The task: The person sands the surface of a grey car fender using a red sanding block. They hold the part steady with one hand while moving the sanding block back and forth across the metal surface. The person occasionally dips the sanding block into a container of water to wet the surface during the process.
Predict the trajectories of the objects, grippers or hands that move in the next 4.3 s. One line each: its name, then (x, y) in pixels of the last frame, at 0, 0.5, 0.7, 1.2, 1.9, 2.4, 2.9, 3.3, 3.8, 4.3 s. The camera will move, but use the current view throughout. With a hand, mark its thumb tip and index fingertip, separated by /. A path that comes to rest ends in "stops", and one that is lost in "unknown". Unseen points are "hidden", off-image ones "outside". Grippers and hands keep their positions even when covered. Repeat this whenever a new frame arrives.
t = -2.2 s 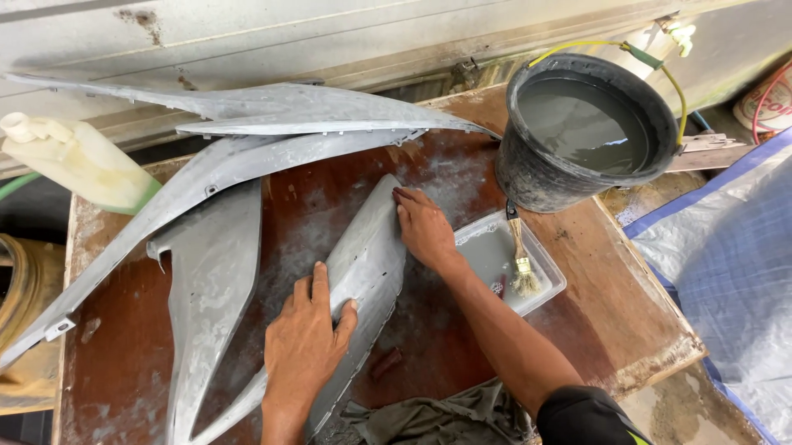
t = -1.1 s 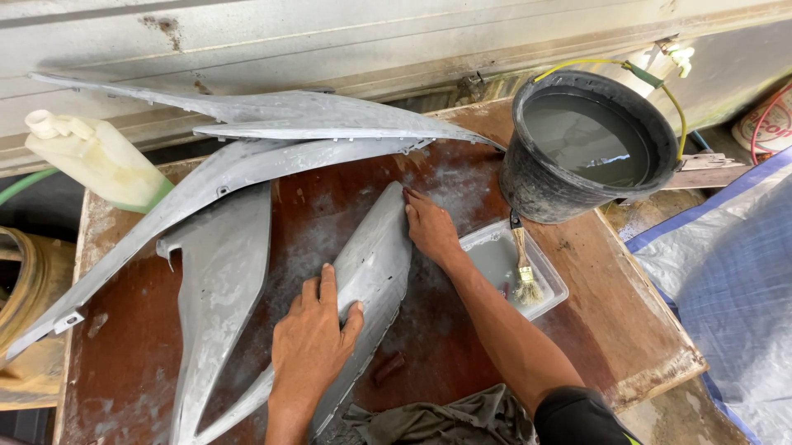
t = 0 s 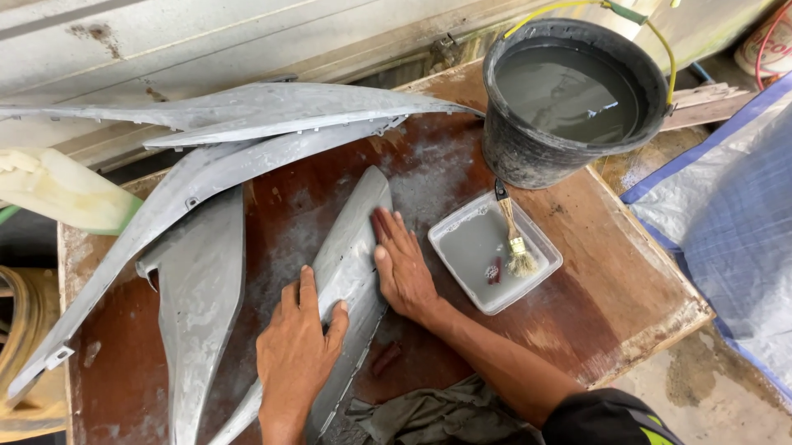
red sanding block: (379, 225) (369, 268) (372, 267) (373, 266) (375, 270) (387, 251) (388, 256) (372, 286) (376, 286) (373, 296)
right hand: (378, 250)/(375, 216) (367, 305)/(363, 258) (371, 300)/(366, 258) (373, 301)/(369, 259) (375, 299)/(369, 261) (387, 274)/(386, 241) (384, 281)/(383, 247) (372, 315)/(365, 284) (372, 307)/(362, 285) (371, 316)/(360, 295)

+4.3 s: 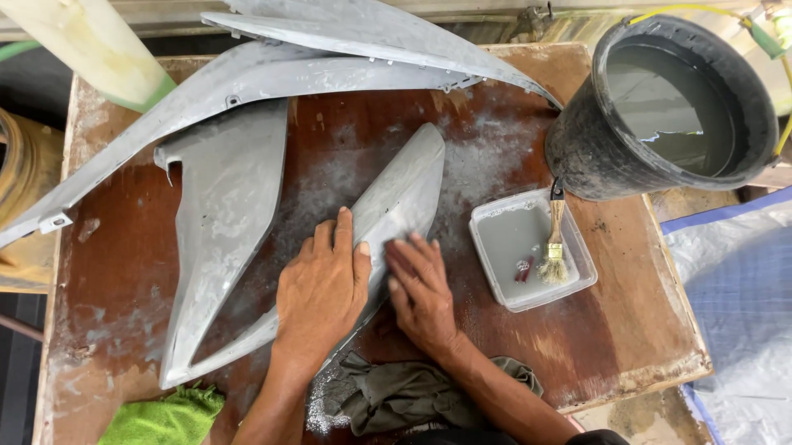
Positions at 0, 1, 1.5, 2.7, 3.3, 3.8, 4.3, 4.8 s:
red sanding block: (398, 257) (403, 243) (391, 254) (380, 258) (401, 222) (415, 203) (409, 207) (396, 227)
right hand: (391, 277)/(385, 253) (394, 265)/(386, 237) (381, 276)/(375, 250) (374, 281)/(364, 257) (397, 239)/(388, 218) (409, 223)/(401, 200) (406, 227)/(397, 203) (392, 247)/(383, 224)

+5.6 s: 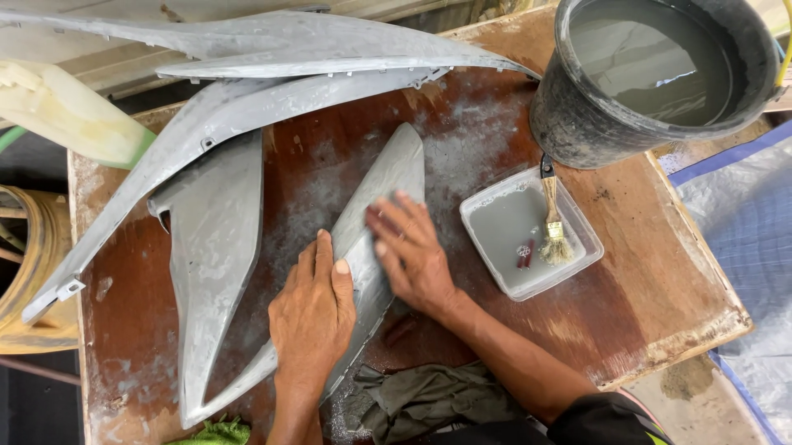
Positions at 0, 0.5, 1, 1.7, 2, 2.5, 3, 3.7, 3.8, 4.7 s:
red sanding block: (382, 220) (406, 198) (379, 234) hidden hidden hidden (364, 272) (373, 266) (380, 249) (361, 269)
left hand: (341, 263)/(318, 238) (341, 267)/(317, 238) (348, 265)/(331, 235) (507, 264)/(488, 244) (509, 262)/(488, 254) (483, 261)/(474, 236) (325, 275)/(307, 248) (331, 279)/(306, 244) (334, 281)/(307, 242) (338, 283)/(314, 241)
right hand: (378, 243)/(367, 217) (406, 217)/(394, 195) (378, 261)/(366, 234) (504, 239)/(499, 224) (511, 245)/(501, 230) (494, 230)/(482, 213) (366, 292)/(350, 274) (372, 282)/(361, 266) (377, 267)/(365, 247) (358, 287)/(346, 267)

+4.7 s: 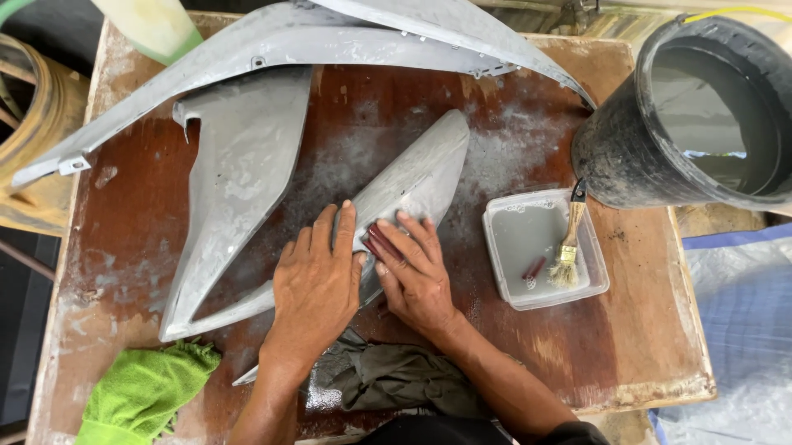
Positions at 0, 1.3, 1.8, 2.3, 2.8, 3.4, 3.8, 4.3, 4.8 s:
red sanding block: (382, 245) (408, 213) (371, 238) (385, 223) (390, 225) (388, 253) (379, 261) (381, 257) (396, 246)
right hand: (374, 261)/(369, 238) (401, 235)/(394, 210) (368, 257)/(360, 234) (381, 242)/(368, 220) (387, 246)/(376, 225) (386, 275)/(379, 252) (377, 280)/(371, 258) (378, 277)/(374, 256) (391, 262)/(386, 248)

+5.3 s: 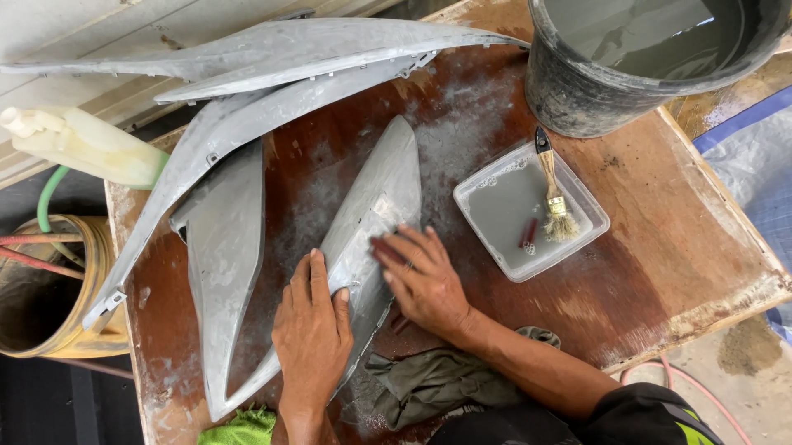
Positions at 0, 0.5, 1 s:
red sanding block: (389, 251) (403, 232) (378, 255)
right hand: (389, 270)/(380, 251) (401, 253)/(393, 231) (378, 280)/(368, 258)

